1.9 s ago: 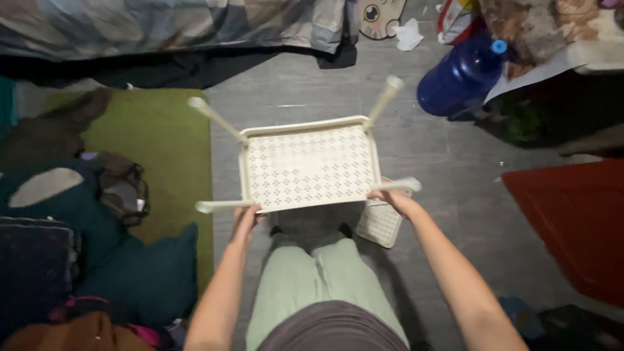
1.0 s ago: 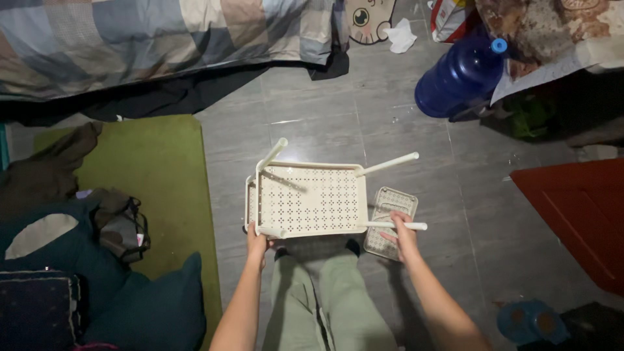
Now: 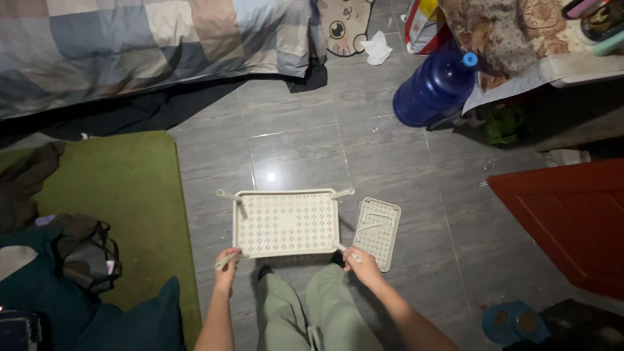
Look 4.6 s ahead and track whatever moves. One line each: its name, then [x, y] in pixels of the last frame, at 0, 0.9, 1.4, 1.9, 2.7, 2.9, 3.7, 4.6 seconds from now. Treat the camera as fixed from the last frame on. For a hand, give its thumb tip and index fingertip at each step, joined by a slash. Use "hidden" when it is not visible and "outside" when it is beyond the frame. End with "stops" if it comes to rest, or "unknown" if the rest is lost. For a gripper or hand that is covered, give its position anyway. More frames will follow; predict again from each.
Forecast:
cream plastic tiered cart frame with poles: [287, 224] [297, 230] [296, 224] [296, 222] [298, 233] [297, 239] [294, 246] [284, 231]
left hand: [238, 254]/[240, 246] [258, 260]/[254, 261] [260, 258]/[257, 261] [262, 259]/[259, 261] [253, 222]/[246, 224] [266, 246]/[263, 252] [263, 254]/[264, 258] [248, 271]/[244, 278]
right hand: [348, 256]/[345, 258] [355, 260]/[358, 257] [350, 256]/[354, 258] [353, 258]/[359, 258] [359, 222]/[359, 231] [353, 233]/[354, 237] [344, 240]/[348, 243] [341, 259]/[346, 267]

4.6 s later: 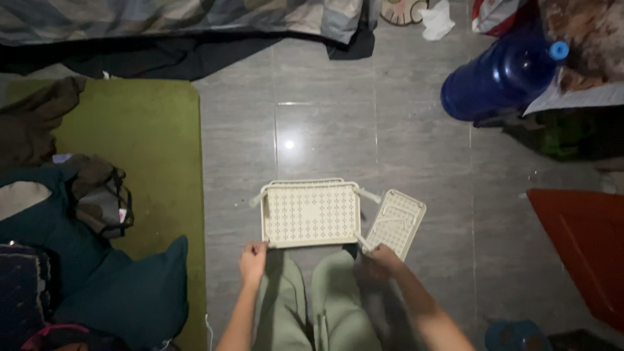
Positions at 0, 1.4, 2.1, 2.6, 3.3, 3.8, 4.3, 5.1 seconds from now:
cream plastic tiered cart frame with poles: [311, 214] [339, 209] stops
cream perforated tray with loose handles: [395, 225] [395, 225] [395, 225] [395, 225] [393, 237] [404, 245] [415, 249] [365, 211]
left hand: [264, 243]/[258, 247] [240, 241]/[253, 246] [368, 254]/[367, 254] [368, 245]/[357, 227] [378, 203]/[390, 183] [393, 202]/[396, 192] [384, 213]/[375, 197] [292, 189]/[282, 184]
right hand: [362, 247]/[366, 255] [372, 246]/[373, 261] [386, 261]/[406, 257] [376, 266]/[399, 263] [365, 279]/[386, 276] [393, 284]/[398, 283] [436, 284]/[435, 280] [424, 227]/[439, 217]

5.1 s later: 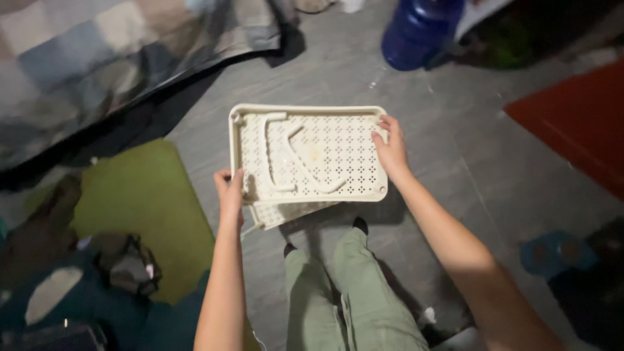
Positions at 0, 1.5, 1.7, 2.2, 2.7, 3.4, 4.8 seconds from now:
cream perforated tray with loose handles: [310, 154] [269, 164] [268, 162] [268, 158] [266, 153] [267, 153] [271, 156]
left hand: [240, 174]/[233, 175] [236, 207]/[226, 205] [234, 205]/[226, 202] [231, 199]/[224, 197] [229, 196]/[226, 195] [232, 197]/[236, 200] [232, 195]/[237, 199]
right hand: [374, 134]/[382, 116] [344, 140]/[346, 141] [344, 136]/[346, 137] [345, 143]/[348, 137] [339, 143]/[347, 135] [338, 139]/[346, 136] [339, 138]/[344, 144]

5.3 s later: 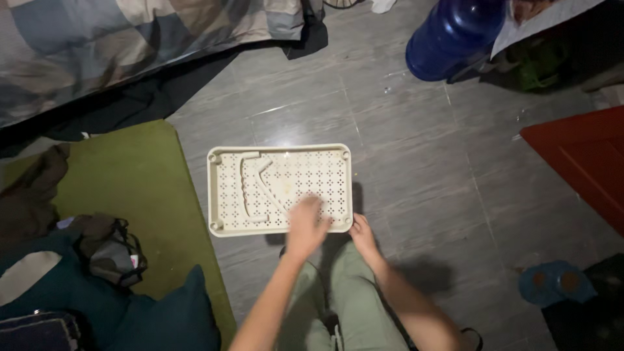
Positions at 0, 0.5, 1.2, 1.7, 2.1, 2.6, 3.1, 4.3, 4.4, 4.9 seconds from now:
cream perforated tray with loose handles: [281, 190] [279, 192] [279, 194] [284, 200] [311, 212] [350, 200] [358, 176] [366, 174] stops
left hand: [329, 220]/[320, 200] [346, 235]/[346, 218] [343, 237]/[339, 222] [343, 240]/[337, 225] [237, 198]/[238, 198] [297, 209]/[287, 200] [323, 194]/[305, 190] [319, 183]/[322, 192] [318, 183]/[321, 190] [316, 196]/[320, 203]
right hand: [345, 220]/[345, 207] [349, 227]/[345, 214] [340, 203]/[343, 205] [346, 202]/[348, 209] [367, 191]/[371, 197] [395, 166]/[414, 153] [310, 200]/[312, 189] [315, 193]/[317, 182] [311, 192]/[313, 181] [310, 209]/[311, 195]

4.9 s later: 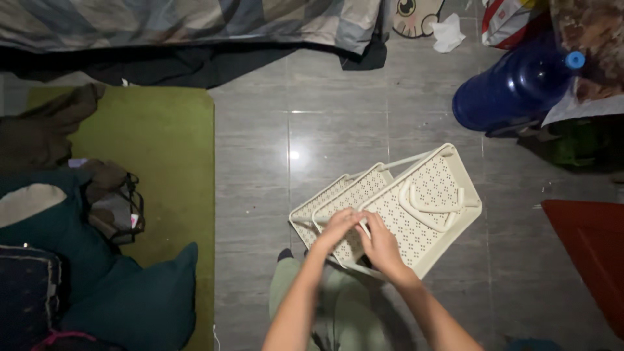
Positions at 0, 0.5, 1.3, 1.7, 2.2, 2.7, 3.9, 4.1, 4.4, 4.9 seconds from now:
cream plastic tiered cart frame with poles: [341, 200] [341, 202] [330, 198] [340, 193] [322, 186] [316, 179] [368, 213] [368, 205] [353, 186] [361, 187]
cream perforated tray with loose handles: [421, 210] [435, 197] [431, 192] [401, 184] [375, 198] [363, 197] [415, 187] [434, 188] [446, 176] [449, 193]
left hand: [361, 215]/[361, 223] [380, 218]/[375, 214] [380, 235]/[366, 234] [354, 243]/[354, 236] [330, 223]/[325, 236] [314, 217]/[309, 231] [347, 177]/[346, 166] [364, 192]/[363, 182] [382, 198]/[380, 188] [377, 207]/[377, 196]
right hand: [358, 228]/[361, 214] [404, 219]/[406, 205] [393, 233]/[405, 225] [356, 251]/[360, 244] [323, 264]/[321, 249] [310, 258]/[309, 246] [462, 241]/[453, 234] [425, 209]/[426, 195] [389, 192]/[388, 171] [386, 213]/[381, 192]

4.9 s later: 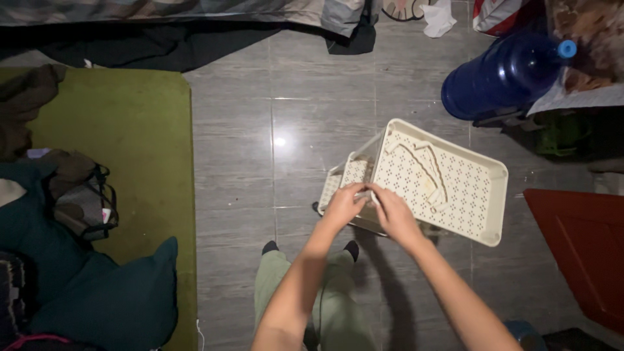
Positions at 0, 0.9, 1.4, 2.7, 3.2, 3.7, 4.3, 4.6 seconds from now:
cream plastic tiered cart frame with poles: [349, 177] hidden hidden [346, 165] [351, 159] [344, 164] [343, 185] [341, 187]
cream perforated tray with loose handles: [439, 182] [359, 213] [357, 210] [351, 215] [354, 207] [350, 212] [350, 238] [350, 241]
left hand: [366, 197]/[366, 186] [297, 208]/[292, 212] [295, 200]/[288, 205] [291, 205]/[285, 210] [293, 195]/[287, 202] [291, 203]/[283, 209] [298, 170]/[293, 182] [292, 175]/[290, 187]
right hand: [376, 204]/[370, 183] [426, 227]/[427, 227] [414, 220]/[411, 228] [409, 219]/[407, 231] [410, 216]/[408, 221] [407, 220]/[407, 223] [403, 180]/[402, 184] [397, 186]/[394, 195]

